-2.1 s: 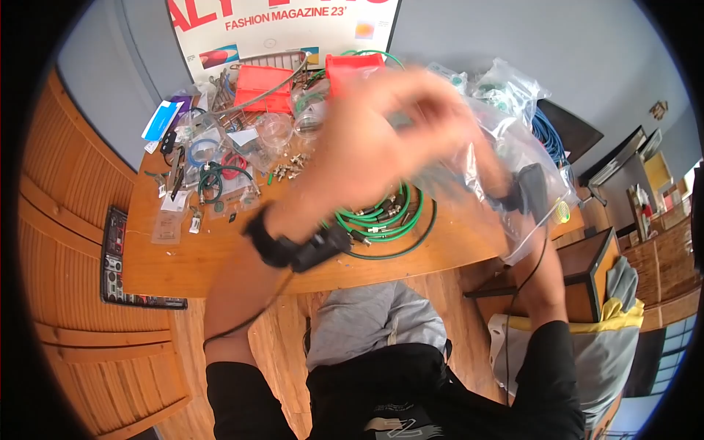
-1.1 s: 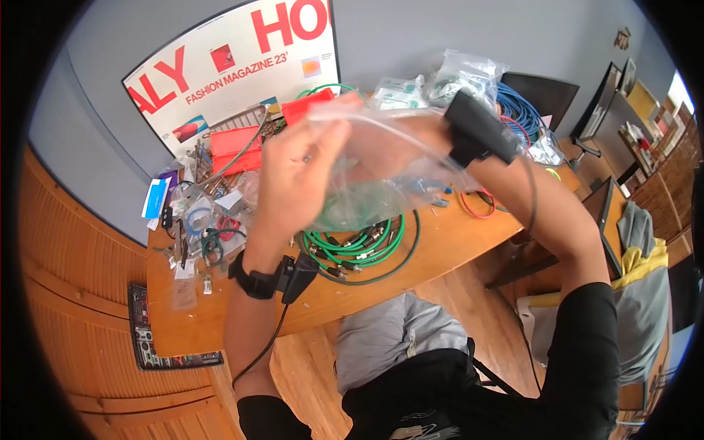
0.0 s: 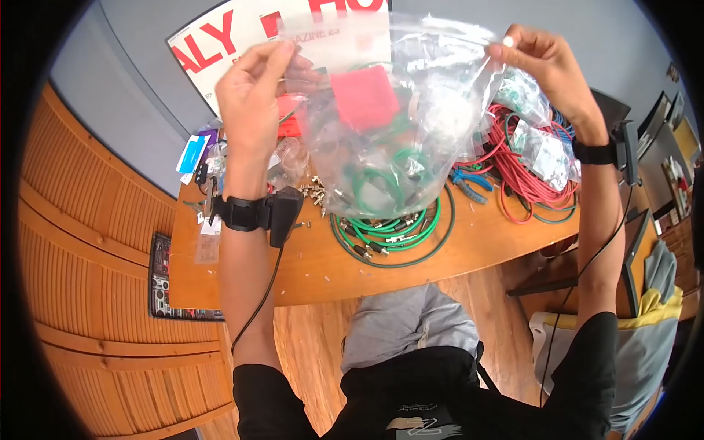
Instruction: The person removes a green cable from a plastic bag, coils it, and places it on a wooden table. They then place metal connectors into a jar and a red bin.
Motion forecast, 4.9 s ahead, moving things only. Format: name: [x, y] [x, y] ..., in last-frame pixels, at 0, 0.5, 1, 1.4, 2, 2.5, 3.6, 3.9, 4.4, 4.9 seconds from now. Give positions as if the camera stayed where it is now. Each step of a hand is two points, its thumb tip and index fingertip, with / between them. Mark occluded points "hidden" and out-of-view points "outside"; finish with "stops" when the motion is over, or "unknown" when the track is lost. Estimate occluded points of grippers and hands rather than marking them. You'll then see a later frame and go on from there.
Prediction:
large clear zip bag with green cables: [387, 119] [379, 126] [384, 136] [374, 150] [385, 148] [384, 158] [390, 144] [398, 142] [403, 138] [408, 135]
left hand: [287, 46]/[298, 46] [288, 65]/[295, 60] [302, 70]/[307, 66] [301, 78]/[307, 73] [308, 77]/[311, 66] [314, 83]/[318, 67] [287, 74]/[292, 58] [289, 72]/[298, 63] [282, 72]/[285, 59] [345, 81]/[342, 61]
right hand: [494, 53]/[503, 65] [482, 68]/[485, 57] [388, 72]/[392, 56] [322, 74]/[326, 73] [350, 71]/[359, 64] [353, 77]/[356, 78] [429, 72]/[433, 74] [476, 80]/[475, 78] [514, 83]/[512, 83] [484, 79]/[487, 82]

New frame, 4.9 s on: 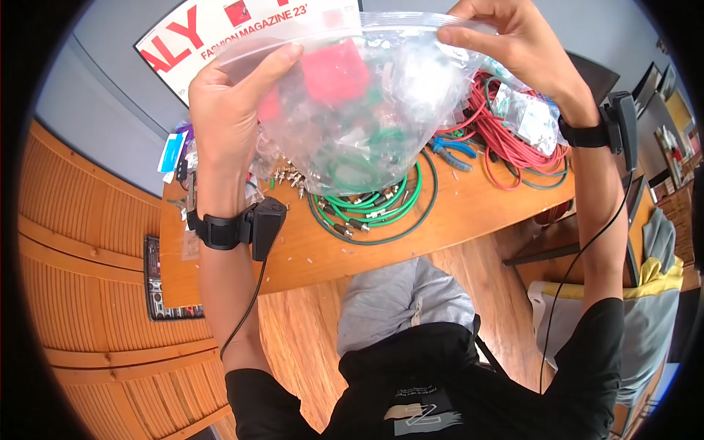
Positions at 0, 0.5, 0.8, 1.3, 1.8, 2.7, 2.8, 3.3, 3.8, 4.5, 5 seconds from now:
large clear zip bag with green cables: [361, 99] [369, 107] [348, 100] [366, 96] [345, 94] [510, 71] [510, 66] stops
clear plastic jar: [269, 138] [269, 138] [269, 138] [269, 138] [269, 138] [269, 138] [269, 138] [269, 138] [271, 142] [300, 187] [308, 198]
left hand: [290, 53]/[288, 34] [318, 44]/[318, 32] [264, 49]/[266, 37] [327, 139]/[325, 117] [307, 129]/[321, 127] [269, 132]/[281, 137] [263, 132]/[273, 136] [242, 131]/[255, 140] [283, 153]/[255, 128] [297, 206]/[296, 164] [306, 217]/[304, 181]
right hand: [446, 33]/[451, 37] [356, 34]/[358, 36] [418, 25]/[423, 28] [406, 145]/[400, 108] [394, 99]/[390, 93] [505, 76]/[520, 56] [490, 83]/[500, 62] [432, 84]/[438, 66] [287, 151]/[289, 146] [299, 158]/[293, 150] [301, 176]/[286, 171]

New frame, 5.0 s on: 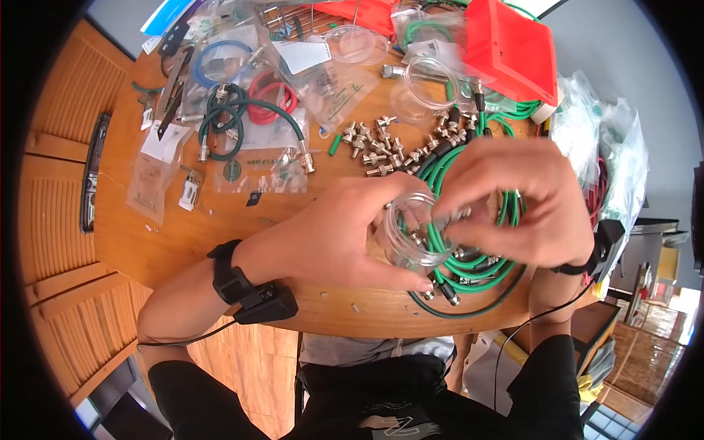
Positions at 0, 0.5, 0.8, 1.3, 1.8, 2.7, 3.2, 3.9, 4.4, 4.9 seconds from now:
clear plastic jar: [412, 231] [426, 303] [421, 322] [424, 298] [426, 298] [423, 292] [427, 290] [425, 290] [427, 289] [429, 285]
metal BNC connector: hidden [382, 202] [379, 203] [422, 196] hidden hidden hidden hidden hidden hidden
metal BNC connector: [380, 170] [380, 170] [380, 170] [380, 170] [380, 170] [380, 170] [384, 188] [419, 270] hidden hidden
metal BNC connector: hidden hidden hidden [395, 148] [395, 148] [395, 148] [395, 148] [395, 148] [395, 148] [409, 152]
left hand: [416, 289]/[422, 201] [404, 350]/[442, 277] [394, 357]/[438, 295] [405, 343]/[444, 272] [409, 341]/[443, 273] [408, 334]/[422, 273] [407, 340]/[440, 270] [406, 335]/[422, 277] [412, 336]/[440, 268] [418, 334]/[446, 260]
right hand: [458, 226]/[447, 208] [428, 263]/[429, 238] [399, 220]/[389, 194] [447, 204]/[429, 190] [415, 225]/[415, 214] [428, 280]/[427, 265] [393, 191]/[388, 178] [430, 271]/[427, 261] [414, 167]/[406, 143] [416, 157]/[410, 145]

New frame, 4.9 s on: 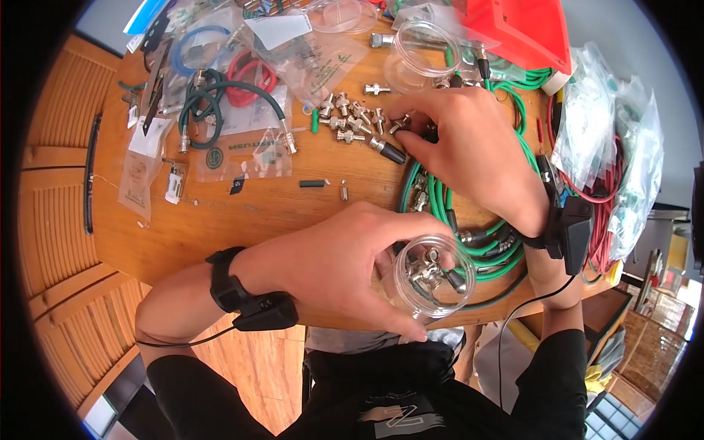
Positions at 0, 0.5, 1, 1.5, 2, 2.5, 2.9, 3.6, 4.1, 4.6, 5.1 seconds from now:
clear plastic jar: [429, 276] [426, 267] [426, 284] [423, 280] [425, 282] [421, 292] [422, 291] [423, 287] [424, 286] [423, 283] [424, 277]
metal BNC connector: [399, 123] [450, 258] hidden hidden hidden hidden hidden hidden hidden hidden hidden
metal BNC connector: hidden hidden [424, 130] [424, 130] [424, 130] [424, 130] [424, 130] [424, 130] [424, 130] [424, 129] [439, 259]
left hand: [414, 335]/[448, 249] [415, 322]/[445, 232] [411, 325]/[449, 248] [408, 326]/[449, 244] [407, 322]/[451, 246] [404, 325]/[459, 256] [406, 325]/[458, 255] [406, 325]/[456, 253] [409, 328]/[458, 252] [409, 325]/[455, 247] [409, 326]/[447, 247]
right hand: [412, 130]/[405, 117] [454, 262]/[454, 248] [445, 183]/[447, 160] [448, 174]/[448, 158] [458, 227]/[456, 206] [455, 208]/[450, 190] [470, 193]/[464, 176] [470, 148]/[469, 125] [455, 110]/[452, 102] [439, 135]/[432, 118] [454, 252]/[443, 244]

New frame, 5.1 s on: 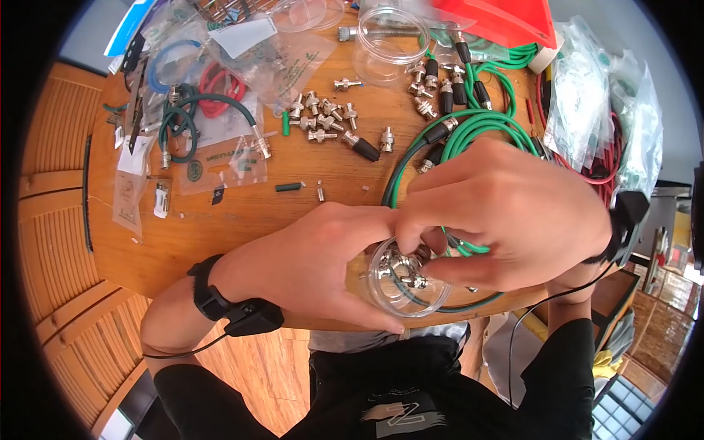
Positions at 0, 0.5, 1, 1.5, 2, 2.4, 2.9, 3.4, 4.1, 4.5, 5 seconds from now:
clear plastic jar: [406, 277] [407, 275] [406, 274] [408, 271] [407, 269] [401, 264] [392, 226] [398, 221] [408, 252] [400, 231] [414, 284]
metal BNC connector: [425, 108] [425, 108] [425, 108] [425, 108] [403, 123] [405, 284] hidden hidden hidden hidden hidden
metal BNC connector: hidden hidden hidden hidden hidden hidden hidden hidden [410, 67] [414, 77] [402, 87]
left hand: [393, 328]/[429, 244] [394, 324]/[435, 235] [393, 323]/[435, 237] [393, 322]/[428, 230] [395, 324]/[431, 228] [394, 323]/[424, 224] [397, 298]/[413, 172] [398, 275]/[412, 173] [401, 297]/[420, 207] [402, 272]/[417, 177] [405, 323]/[445, 244]
right hand: [434, 250]/[419, 243] [406, 137]/[401, 120] [412, 139]/[405, 124] [432, 217]/[420, 198] [416, 139]/[412, 119] [426, 292]/[415, 254] [436, 287]/[441, 263] [421, 102]/[416, 88] [428, 217]/[417, 180] [426, 84]/[421, 60] [426, 95]/[419, 79]

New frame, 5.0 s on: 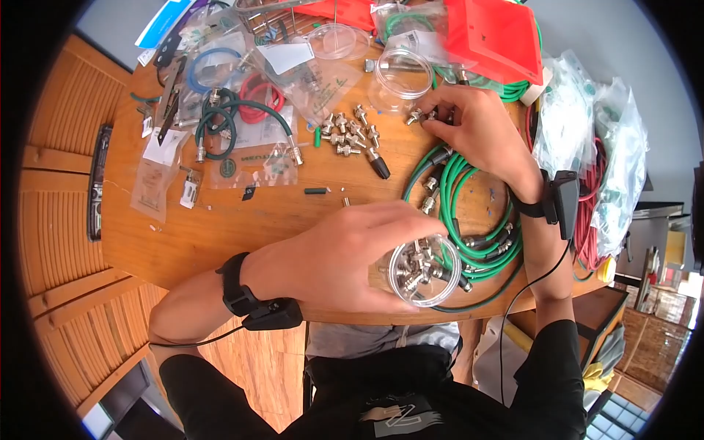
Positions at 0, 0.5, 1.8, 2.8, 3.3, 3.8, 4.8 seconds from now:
clear plastic jar: [422, 269] [416, 244] [413, 233] [400, 178] [374, 185] [379, 178] [411, 90]
clear plastic jar: [400, 79] [400, 79] [400, 79] [400, 79] [400, 79] [400, 79] [363, 65]
clear round jar lid: [334, 41] [334, 41] [339, 42] [433, 149] [407, 170] [412, 167] [422, 77]
left hand: [413, 305]/[447, 235] [407, 286]/[434, 207] [411, 288]/[424, 198] [413, 237]/[407, 133] [406, 237]/[400, 138] [408, 229]/[390, 125] [327, 103]/[313, 75]
right hand: [433, 123]/[429, 110] [438, 126]/[446, 113] [355, 43]/[359, 21] [410, 127]/[392, 108] [381, 203]/[365, 114] [375, 214]/[376, 121] [392, 100]/[422, 55]

